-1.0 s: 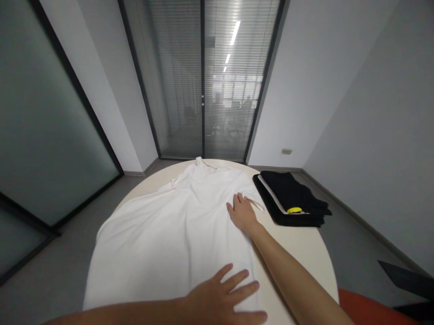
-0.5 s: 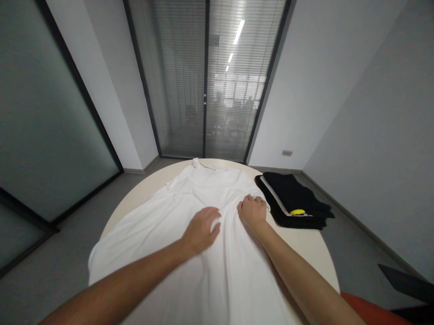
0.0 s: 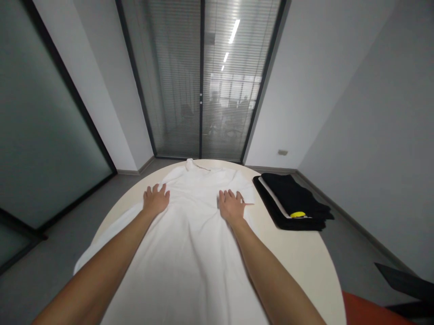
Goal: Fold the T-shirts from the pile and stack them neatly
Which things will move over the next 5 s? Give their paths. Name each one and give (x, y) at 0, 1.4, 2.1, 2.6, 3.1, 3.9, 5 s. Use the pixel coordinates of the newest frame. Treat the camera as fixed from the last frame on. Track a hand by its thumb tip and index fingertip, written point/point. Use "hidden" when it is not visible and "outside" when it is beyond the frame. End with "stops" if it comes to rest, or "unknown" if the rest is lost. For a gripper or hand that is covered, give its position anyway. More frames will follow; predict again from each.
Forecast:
white T-shirt: (190, 239) (188, 241) (195, 229) (197, 227) (199, 227) (197, 229) (191, 235)
left hand: (167, 191)/(164, 185) (204, 203)/(199, 192) (210, 185)/(208, 180) unknown
right hand: (221, 193)/(223, 193) (244, 200)/(239, 187) (238, 198)/(232, 194) (239, 199)/(231, 196) (238, 199)/(230, 196) (238, 196)/(231, 188) (254, 176)/(251, 174)

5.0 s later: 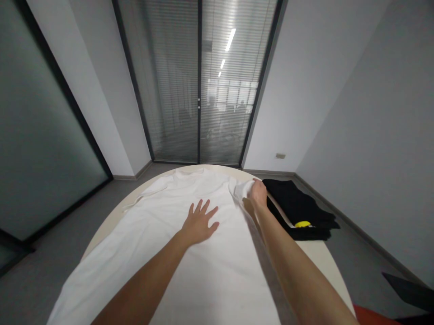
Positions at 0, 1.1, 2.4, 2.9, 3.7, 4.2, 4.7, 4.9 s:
white T-shirt: (190, 248) (189, 249) (190, 248) (188, 246) (179, 238) (184, 237) stops
left hand: (217, 223)/(217, 208) (218, 226)/(218, 210) (218, 226)/(220, 211) (221, 229)/(222, 211) (205, 213)/(204, 205) (177, 185)/(176, 183) (154, 185)/(154, 185) (140, 181)/(143, 180)
right hand: (255, 183)/(252, 180) (245, 182)/(248, 183) (239, 192)/(239, 192) (236, 189)/(239, 187) (206, 185)/(207, 180) (210, 186)/(210, 184) stops

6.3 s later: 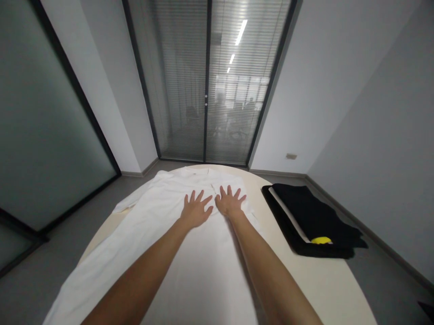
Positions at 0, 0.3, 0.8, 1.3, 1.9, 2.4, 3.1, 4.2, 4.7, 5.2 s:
white T-shirt: (190, 246) (190, 247) (188, 261) (187, 257) (180, 259) (178, 259) (170, 265) (166, 269) (163, 267) (163, 262)
left hand: (212, 206)/(211, 195) (211, 204)/(207, 192) (217, 223)/(214, 207) (221, 230)/(215, 214) (198, 211)/(198, 204) (200, 217)/(204, 212) (207, 221)/(215, 217) (208, 222)/(212, 213) (202, 215)/(205, 208) (208, 200)/(205, 193)
right hand: (218, 196)/(222, 187) (212, 198)/(215, 186) (235, 201)/(238, 197) (247, 200)/(251, 195) (215, 206)/(212, 188) (211, 218)/(218, 216) (219, 315)/(240, 298) outside outside outside

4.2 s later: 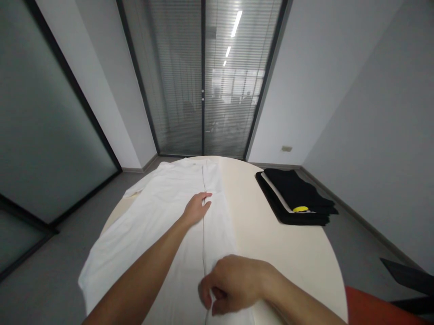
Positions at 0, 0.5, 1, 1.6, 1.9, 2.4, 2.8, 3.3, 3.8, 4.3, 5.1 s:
white T-shirt: (175, 235) (172, 234) (172, 231) (172, 227) (170, 229) (170, 232) (172, 233) (183, 233) (188, 227) (190, 219) (191, 222)
left hand: (208, 202)/(212, 195) (203, 197)/(205, 192) (207, 185)/(205, 180) (199, 183)/(202, 181) (200, 186)/(201, 179) (200, 197)/(202, 188) (201, 199)/(201, 189) (216, 207)/(215, 196) (221, 206)/(217, 194) stops
right hand: (216, 321)/(206, 311) (192, 324)/(184, 313) (187, 324)/(180, 316) outside/(172, 315) outside/(163, 324) outside (222, 229)/(228, 236) (247, 259)/(256, 266) (239, 189)/(239, 189) (236, 169)/(233, 166) (236, 169)/(239, 168)

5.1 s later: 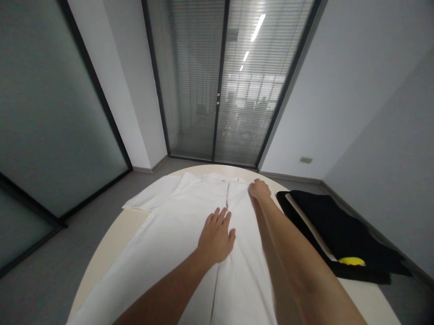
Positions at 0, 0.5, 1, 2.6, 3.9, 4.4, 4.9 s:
white T-shirt: (197, 246) (197, 253) (199, 255) (219, 261) (216, 253) (211, 252) (210, 250)
left hand: (233, 230)/(231, 214) (252, 264)/(259, 256) outside outside/(286, 321) unknown
right hand: (252, 185)/(255, 183) (248, 194)/(254, 196) (253, 196)/(254, 199) (269, 202)/(268, 198) (244, 205)/(247, 199) (201, 199)/(201, 193) (199, 186)/(205, 182)

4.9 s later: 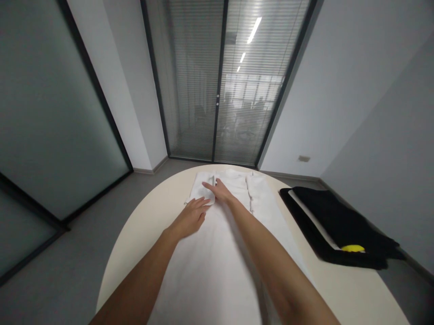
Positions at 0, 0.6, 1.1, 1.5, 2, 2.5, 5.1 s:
white T-shirt: (220, 246) (220, 246) (222, 247) (223, 248) (220, 248) (220, 251) (247, 258)
left hand: (203, 215)/(214, 210) (188, 207)/(192, 202) (185, 204)/(188, 201) (187, 203)/(190, 205) (186, 202)/(187, 203) (187, 202)/(186, 204) (248, 289)/(247, 271)
right hand: (206, 185)/(211, 181) (223, 184)/(224, 174) (222, 189)/(221, 185) (204, 197)/(209, 188) (196, 192)/(191, 191) (196, 194)/(198, 187) (239, 195)/(237, 189)

